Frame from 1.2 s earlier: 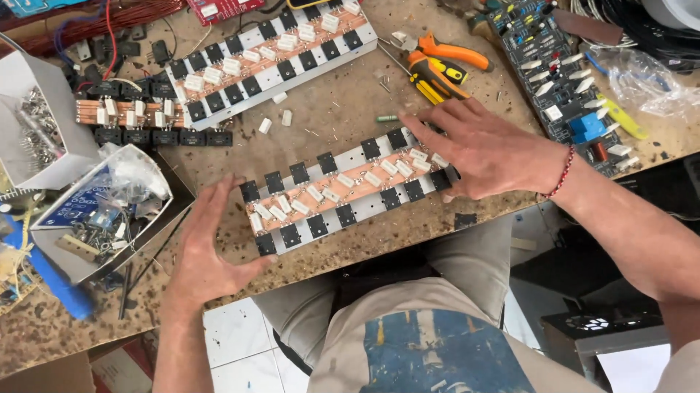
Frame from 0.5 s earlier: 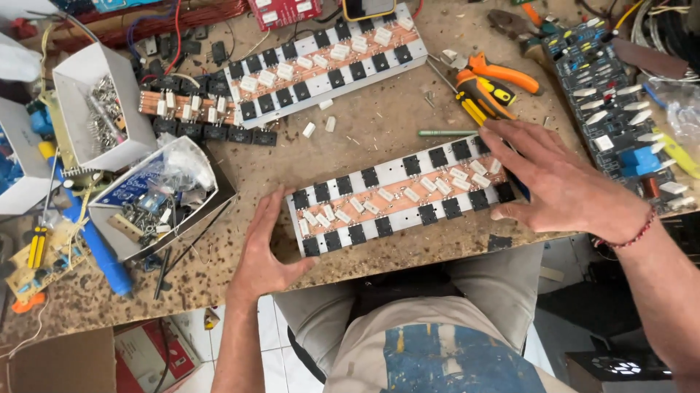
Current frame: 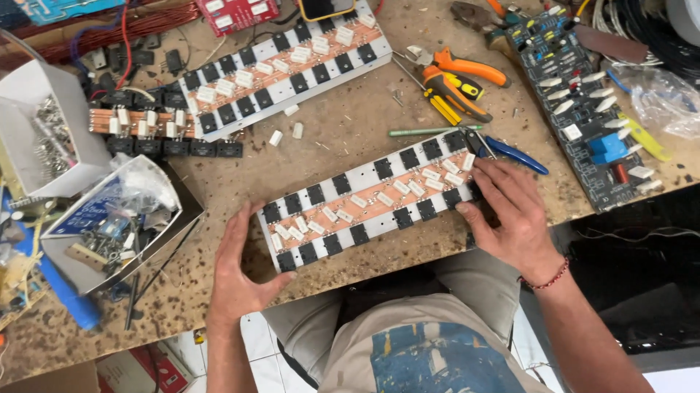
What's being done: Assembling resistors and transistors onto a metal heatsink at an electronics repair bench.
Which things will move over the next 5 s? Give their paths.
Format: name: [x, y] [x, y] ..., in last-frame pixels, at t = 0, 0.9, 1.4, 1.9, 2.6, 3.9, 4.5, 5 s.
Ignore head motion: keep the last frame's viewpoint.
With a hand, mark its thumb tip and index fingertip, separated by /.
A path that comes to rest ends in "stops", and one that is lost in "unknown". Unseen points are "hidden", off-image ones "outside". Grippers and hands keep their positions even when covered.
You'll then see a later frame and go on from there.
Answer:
metal heatsink with black transistors and white resistors: [370, 201] [368, 196] [366, 196] [363, 198] [362, 197] [361, 201] [351, 207] [369, 195]
right hand: [456, 203]/[469, 173] [458, 205]/[473, 169] [449, 210]/[470, 166] [448, 210]/[468, 168] [477, 187]/[477, 174] [398, 146]/[408, 151] [335, 168]/[335, 160] [469, 186]/[476, 159]

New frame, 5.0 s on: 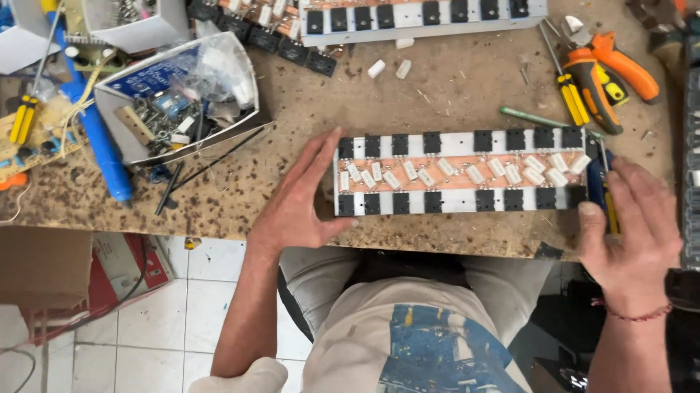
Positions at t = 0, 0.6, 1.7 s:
left hand: [357, 224]/[334, 132] [361, 224]/[345, 132] [330, 220]/[310, 163]
right hand: [588, 200]/[607, 174] [608, 221]/[603, 197] [634, 228]/[642, 194]

